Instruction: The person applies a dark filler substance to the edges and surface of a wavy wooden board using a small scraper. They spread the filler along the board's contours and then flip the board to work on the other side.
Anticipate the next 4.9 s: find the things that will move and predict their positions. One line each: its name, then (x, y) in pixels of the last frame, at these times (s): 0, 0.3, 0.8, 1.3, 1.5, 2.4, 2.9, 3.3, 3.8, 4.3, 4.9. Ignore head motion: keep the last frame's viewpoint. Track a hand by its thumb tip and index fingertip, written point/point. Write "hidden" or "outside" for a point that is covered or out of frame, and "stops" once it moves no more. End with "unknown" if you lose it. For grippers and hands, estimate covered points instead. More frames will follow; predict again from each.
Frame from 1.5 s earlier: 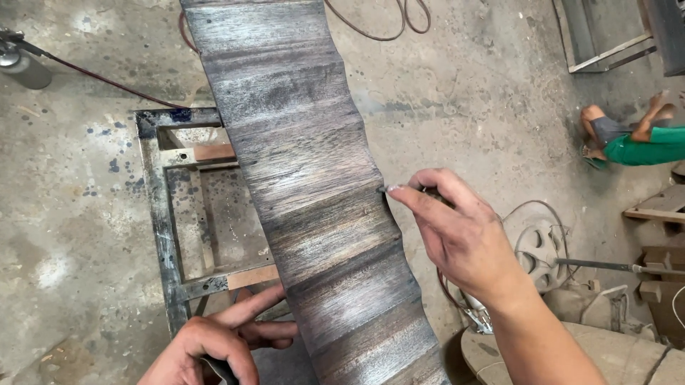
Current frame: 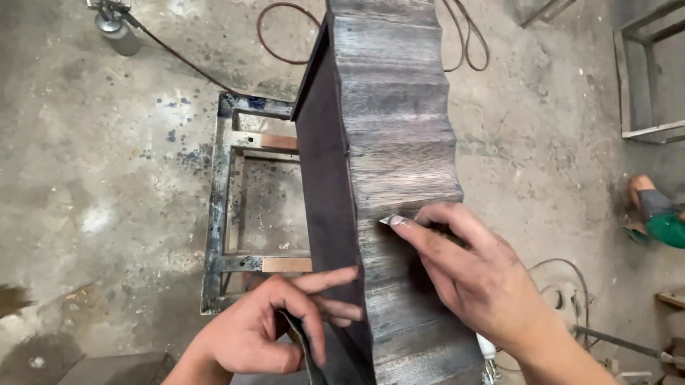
small metal scraper blade: (396, 221) (382, 219) (392, 243) (393, 261) (396, 258) (519, 226) (475, 242) (469, 243) (470, 242) (497, 237) (391, 228)
yellow sandpaper with dark filler: (300, 340) (299, 339) (300, 341) (299, 338) (297, 340) (252, 265) (283, 269) (307, 278) (308, 281) (309, 244) (348, 232)
left hand: (293, 354)/(322, 359) (297, 352)/(321, 356) (295, 353)/(321, 357) (293, 354)/(321, 358) (291, 355)/(322, 358) (232, 248)/(244, 232) (263, 240)/(277, 235) (286, 249)/(305, 247) (289, 249)/(307, 250) (281, 239)/(289, 221) (321, 234)/(339, 201)
right hand: (423, 248)/(400, 226) (411, 242)/(384, 222) (422, 266)/(396, 249) (418, 286)/(390, 264) (428, 287)/(399, 265) (535, 249)/(521, 224) (499, 262)/(476, 243) (492, 265)/(466, 243) (496, 263)/(467, 243) (512, 262)/(499, 239) (424, 255)/(395, 233)

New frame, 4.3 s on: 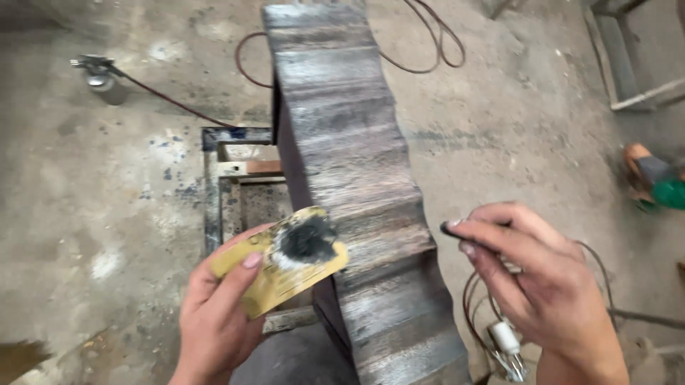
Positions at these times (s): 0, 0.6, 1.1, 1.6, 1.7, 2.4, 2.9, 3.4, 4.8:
small metal scraper blade: (452, 228) (350, 233) (362, 230) (348, 209) (344, 212) (342, 179) (336, 180) (423, 157) (422, 158)
yellow sandpaper with dark filler: (287, 259) (310, 242) (323, 241) (294, 340) (301, 338) (313, 332) (308, 331) (308, 332) (295, 323)
left hand: (258, 258)/(266, 240) (284, 248)/(300, 215) (300, 245)/(317, 213) (281, 308)/(299, 311) (291, 307)/(311, 310) (301, 298)/(320, 296) (299, 299)/(318, 298) (302, 295)/(316, 303) (294, 300)/(314, 309)
right hand: (469, 249)/(453, 229) (384, 254)/(352, 237) (393, 254)/(358, 238) (379, 216)/(351, 207) (373, 218)/(346, 209) (367, 194)/(345, 180) (361, 198)/(336, 185) (439, 169)/(424, 160) (436, 173)/(424, 160)

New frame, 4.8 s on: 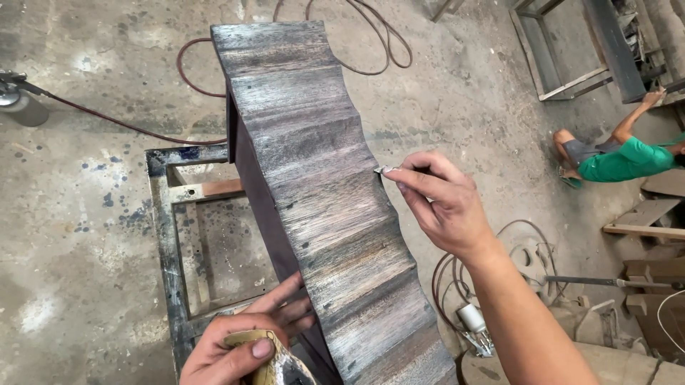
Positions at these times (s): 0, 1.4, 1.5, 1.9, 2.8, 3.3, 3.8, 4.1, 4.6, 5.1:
small metal scraper blade: (385, 171) (364, 123) (368, 123) (367, 125) (370, 124) (384, 158) (373, 159) (369, 157) (368, 190) (285, 251)
yellow sandpaper with dark filler: (273, 364) (270, 358) (270, 359) (270, 358) (268, 358) (268, 353) (264, 350) (264, 350) (241, 269) (241, 259)
left hand: (269, 339)/(292, 344) (268, 335)/(290, 333) (267, 335)/(289, 333) (269, 334)/(287, 334) (268, 334)/(288, 334) (269, 334)/(290, 336) (268, 331)/(289, 334) (267, 333)/(289, 335) (201, 267)/(225, 247) (211, 275)/(229, 241)
right hand: (401, 185)/(388, 174) (379, 135)/(366, 128) (384, 136)/(371, 128) (385, 135)/(367, 126) (386, 137)/(369, 126) (403, 162)/(382, 157) (394, 166)/(373, 160) (391, 160)/(370, 156) (391, 209)/(368, 187) (318, 269)/(287, 253)

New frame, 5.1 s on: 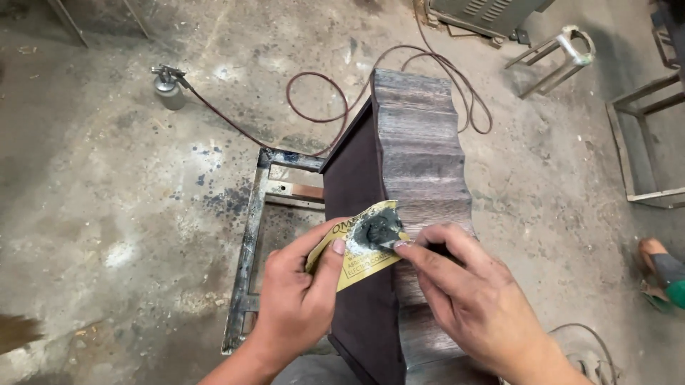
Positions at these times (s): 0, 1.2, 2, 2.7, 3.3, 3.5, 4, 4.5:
small metal scraper blade: (398, 245) (401, 181) (395, 181) (398, 180) (412, 197) (409, 200) (406, 198) (410, 171)
yellow sandpaper with dark filler: (362, 242) (366, 314) (367, 321) (366, 319) (363, 318) (367, 316) (365, 315) (361, 319)
left hand: (341, 245)/(353, 226) (354, 283)/(363, 294) (357, 288)/(366, 298) (357, 288)/(363, 301) (358, 286)/(361, 301) (359, 285)/(367, 296) stops
right hand: (419, 268)/(402, 246) (422, 194)/(406, 182) (417, 191)/(400, 181) (421, 192)/(402, 179) (434, 207)/(414, 194) (434, 210)/(410, 200) (429, 208)/(407, 198) (433, 181)/(416, 169)

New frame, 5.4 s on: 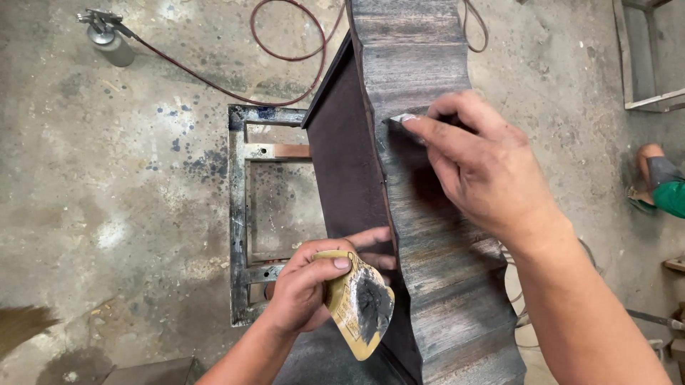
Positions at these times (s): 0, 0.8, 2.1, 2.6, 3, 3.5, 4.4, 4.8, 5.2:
small metal scraper blade: (404, 119) (384, 80) (622, 197) (488, 326) outside (30, 289) outside outside outside
yellow sandpaper with dark filler: (360, 304) (362, 301) (329, 263) (259, 292) (231, 301) outside outside outside outside
left hand: (351, 265)/(361, 274) (352, 265)/(360, 276) (310, 245)/(311, 237) (243, 299)/(248, 279) (209, 305)/(216, 298) outside outside outside outside
right hand: (425, 134)/(406, 123) (410, 84)/(390, 74) (619, 212)/(620, 195) (481, 333)/(477, 325) outside (24, 300)/(28, 272) outside outside outside

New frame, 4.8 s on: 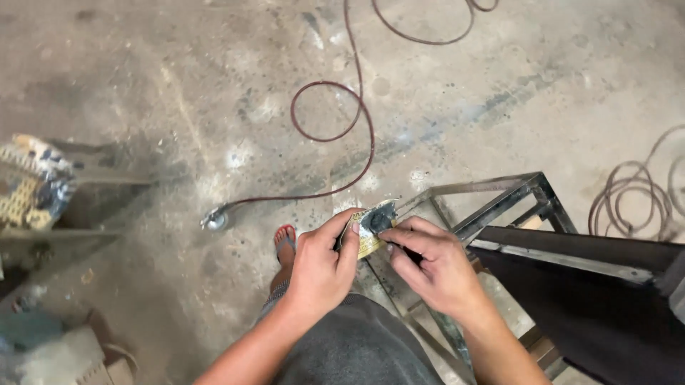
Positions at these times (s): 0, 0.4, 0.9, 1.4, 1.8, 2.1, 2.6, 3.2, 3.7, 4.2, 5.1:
small metal scraper blade: (384, 236) (396, 151) (501, 130) (653, 287) (679, 322) outside outside outside outside outside outside
yellow sandpaper with dark filler: (371, 228) (378, 142) (480, 103) (557, 179) (581, 203) (586, 205) (599, 200) stops
left hand: (350, 226)/(363, 211) (363, 131)/(377, 130) (472, 86)/(476, 93) (573, 173)/(573, 179) (591, 212)/(604, 226) (596, 223)/(602, 225) (611, 228)/(611, 218) (610, 229)/(609, 220) (609, 227)/(609, 215) (613, 230)/(612, 215) (611, 223)/(611, 215)
right hand: (391, 243)/(379, 232) (395, 159)/(390, 146) (499, 133)/(491, 122) (642, 290)/(657, 280) (666, 321)/outside (671, 317)/outside (678, 312)/outside outside outside outside outside

